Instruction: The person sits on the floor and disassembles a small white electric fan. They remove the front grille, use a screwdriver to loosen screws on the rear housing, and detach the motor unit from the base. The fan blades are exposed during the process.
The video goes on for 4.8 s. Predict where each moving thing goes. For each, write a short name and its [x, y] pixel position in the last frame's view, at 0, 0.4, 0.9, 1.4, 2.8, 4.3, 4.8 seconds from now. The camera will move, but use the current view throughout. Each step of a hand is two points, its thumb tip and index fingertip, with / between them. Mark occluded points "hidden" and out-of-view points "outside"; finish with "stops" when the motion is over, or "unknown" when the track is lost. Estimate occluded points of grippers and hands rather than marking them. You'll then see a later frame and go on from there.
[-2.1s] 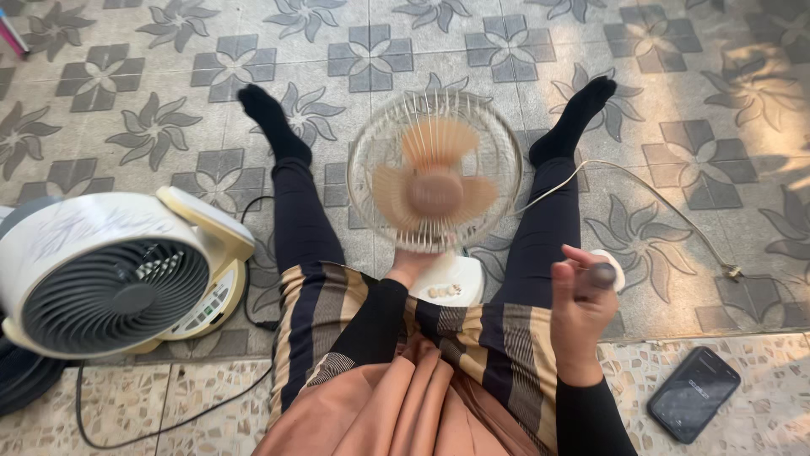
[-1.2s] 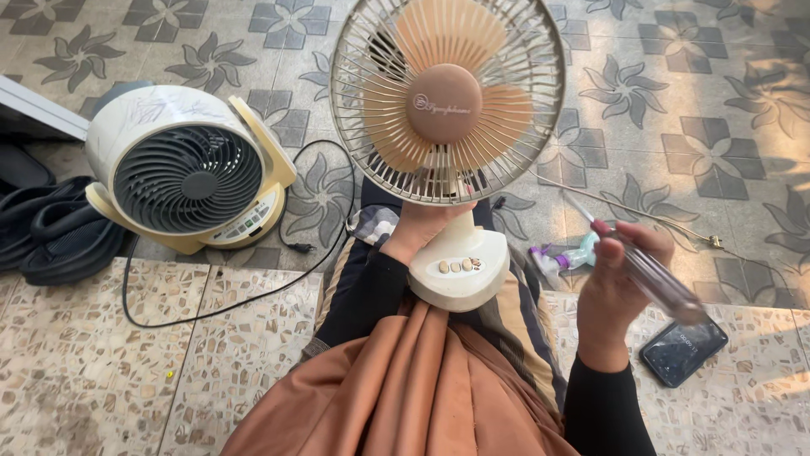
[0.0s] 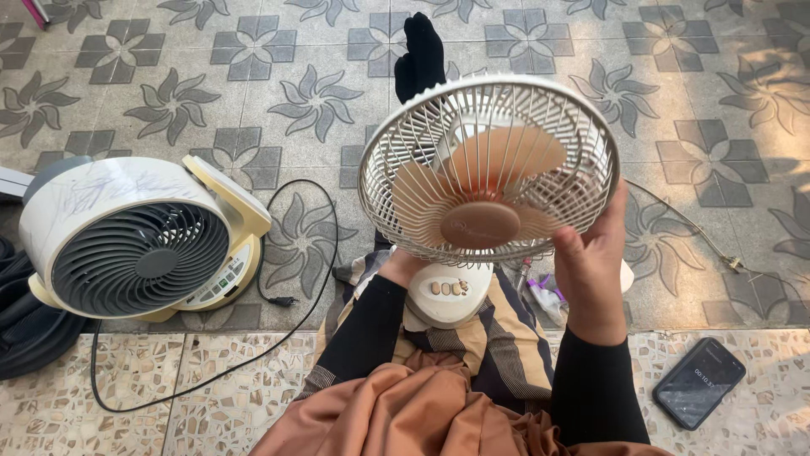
small white fan with orange blades: [478, 196] [488, 219] [482, 236] [479, 229] [437, 221] [458, 236] [458, 237]
round wire front grille: [483, 203] [498, 242] [493, 260] [487, 229] [440, 233] [468, 258] [468, 254]
left hand: [458, 217]/[456, 208] [443, 215]/[444, 205] [372, 214]/[376, 193] [414, 211]/[389, 163] [377, 215]/[367, 202] [414, 245]/[402, 238] [411, 240]/[399, 236]
right hand: [568, 232]/[585, 158] [644, 238]/[566, 186] [643, 261]/[569, 206] [633, 227]/[569, 187] [527, 213]/[494, 196] [424, 247]/[439, 242] [421, 247]/[433, 247]

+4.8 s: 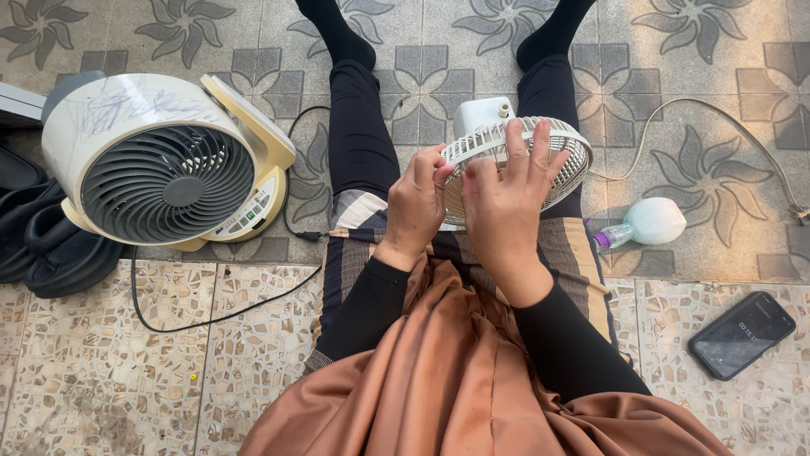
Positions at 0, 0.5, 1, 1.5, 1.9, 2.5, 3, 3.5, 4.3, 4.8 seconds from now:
round wire front grille: [516, 182] [514, 174] [512, 164] [505, 163] [514, 170] [516, 185] [520, 174] [521, 178] [509, 191] [505, 189]
left hand: [451, 165]/[439, 160] [446, 161]/[435, 155] [441, 153]/[429, 151] [432, 145]/[421, 147] [458, 156]/[451, 132] [469, 178]/[460, 151] [474, 169]/[461, 145] [472, 171]/[460, 145] [470, 193]/[467, 148] [478, 195]/[473, 150]
right hand: [463, 173]/[477, 173] [461, 175]/[472, 173] [457, 164]/[470, 169] [461, 162]/[469, 169] [493, 156]/[511, 146] [495, 188]/[513, 178] [486, 190]/[494, 173] [481, 182]/[491, 182] [479, 178]/[542, 105] [484, 184]/[547, 118]

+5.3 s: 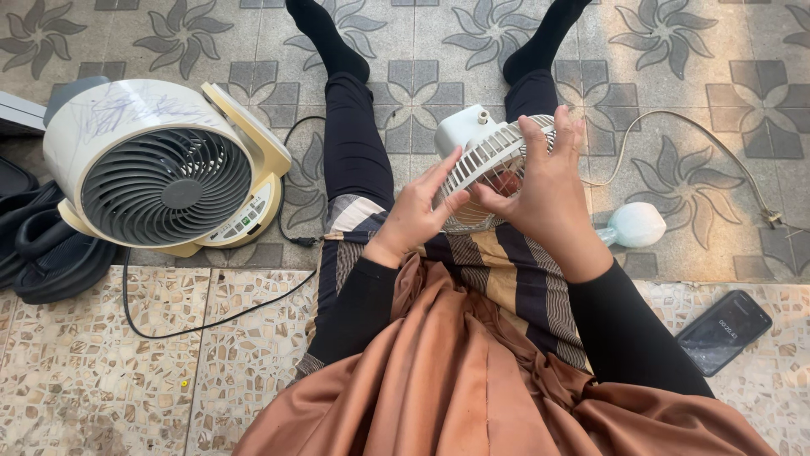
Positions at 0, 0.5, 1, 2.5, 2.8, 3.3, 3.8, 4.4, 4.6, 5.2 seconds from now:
round wire front grille: [500, 181] [499, 185] [486, 172] [482, 182] [480, 181] [476, 180] [479, 178] [485, 170] [485, 169] [475, 189]
left hand: [467, 193]/[458, 147] [450, 181]/[447, 148] [434, 129]/[445, 109] [437, 152]/[419, 131] [450, 157]/[428, 138] [435, 143]/[426, 137] [437, 144]/[427, 144] [442, 138]/[436, 130] [440, 135]/[433, 128] [437, 163]/[429, 164]
right hand: [477, 194]/[526, 119] [466, 187]/[515, 124] [479, 111]/[505, 93] [444, 109]/[463, 115] [442, 103]/[460, 111] [447, 96]/[463, 110] [446, 104]/[464, 105] [437, 95]/[463, 105] [436, 88]/[464, 104] [512, 119]/[512, 112]

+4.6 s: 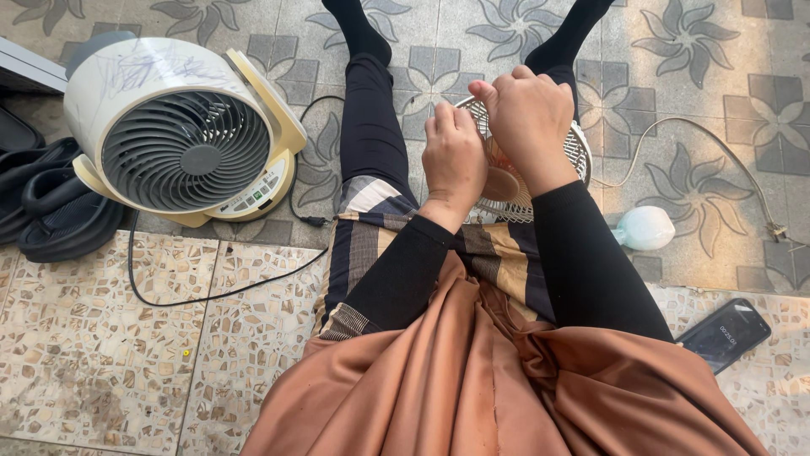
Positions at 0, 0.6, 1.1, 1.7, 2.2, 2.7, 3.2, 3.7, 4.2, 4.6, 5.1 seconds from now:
small white fan with orange blades: [516, 158] [507, 164] [505, 181] [502, 180] [503, 183] [505, 177] [505, 186] [488, 171] [438, 153] [437, 160] [452, 159]
round wire front grille: [513, 168] [504, 187] [499, 211] [494, 203] [496, 210] [500, 205] [499, 215] [482, 194] [420, 167] [422, 174] [439, 170]
left hand: [469, 130]/[464, 122] [468, 157]/[459, 158] [450, 194]/[442, 195] [507, 206]/[506, 168] [510, 230]/[500, 207] [499, 216]/[492, 177] [494, 217]/[491, 199] [496, 195]/[484, 157] [462, 172]/[440, 145] [482, 170]/[454, 159] [498, 165]/[475, 162]
right hand: [474, 82]/[498, 101] [552, 120]/[554, 112] [542, 196]/[567, 166] [552, 180]/[555, 161] [558, 184]/[565, 165] [506, 205]/[520, 180] [541, 184]/[549, 177] [566, 187]/[553, 163] [483, 170]/[485, 139] [488, 158]/[488, 135] [524, 149]/[506, 132]

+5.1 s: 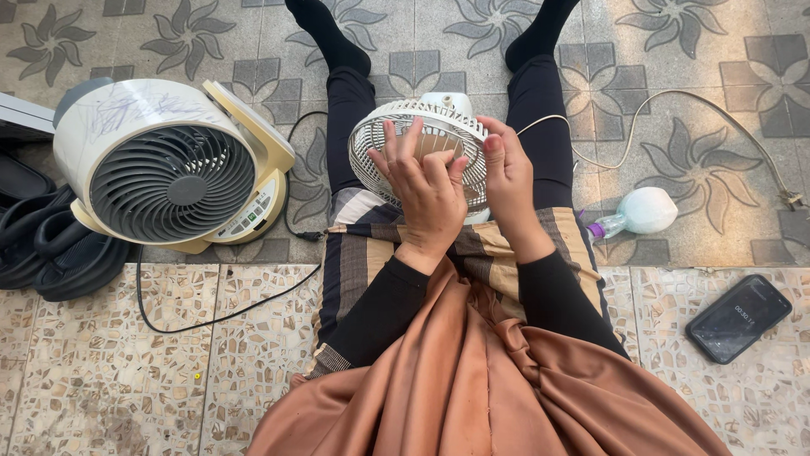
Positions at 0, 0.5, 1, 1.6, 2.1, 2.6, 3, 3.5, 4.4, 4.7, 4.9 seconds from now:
small white fan with orange blades: [424, 155] [432, 155] [449, 157] [445, 163] [394, 173] [379, 176] [381, 174] [374, 175] [414, 198] [437, 183] [435, 180]
round wire front grille: [413, 167] [421, 171] [438, 173] [434, 183] [382, 184] [369, 187] [371, 186] [375, 192] [427, 225] [591, 223] [639, 175]
left hand: [468, 156]/[446, 155] [470, 163]/[451, 167] [491, 184]/[473, 183] [502, 193]/[467, 125] [396, 157]/[346, 131] [452, 167]/[422, 144] [446, 171]/[418, 167] [444, 202]/[436, 189] [372, 201]/[414, 180] [422, 201]/[415, 155] [408, 186]/[392, 149]
right hand: [492, 136]/[477, 122] [510, 158]/[486, 142] [517, 160]/[499, 137] [515, 158]/[490, 140] [456, 169]/[440, 154] [454, 153]/[429, 150] [458, 149]/[431, 151] [438, 160]/[439, 159] [430, 175]/[452, 194] [735, 133]/[707, 187] [764, 155]/[727, 186]

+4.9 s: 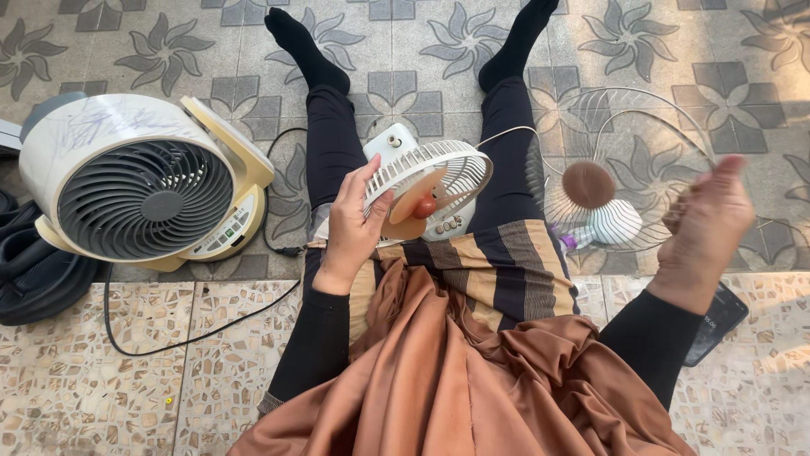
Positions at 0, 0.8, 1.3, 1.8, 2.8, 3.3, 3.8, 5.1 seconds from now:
small white fan with orange blades: [420, 185] [463, 164] [460, 157] [464, 165] [401, 106] [399, 104] [394, 118] [428, 138]
round wire front grille: [614, 180] [610, 141] stops
screwdriver with red and clear handle: hidden hidden [548, 186] [548, 201] [565, 173] [518, 164] [495, 137] [518, 161]
left hand: [393, 191]/[378, 155] [437, 193]/[427, 162] [404, 149]/[420, 108] [434, 164]/[467, 116] [427, 172]/[393, 146] [376, 128]/[357, 115] [353, 138]/[350, 132] [453, 199]/[427, 137]
right hand: [726, 160]/[694, 189] [535, 183]/[537, 176] [541, 201]/[546, 195] [538, 209]/[542, 210] [560, 180]/[562, 174] [511, 178]/[505, 177] [487, 144]/[481, 148] [511, 184]/[507, 179]

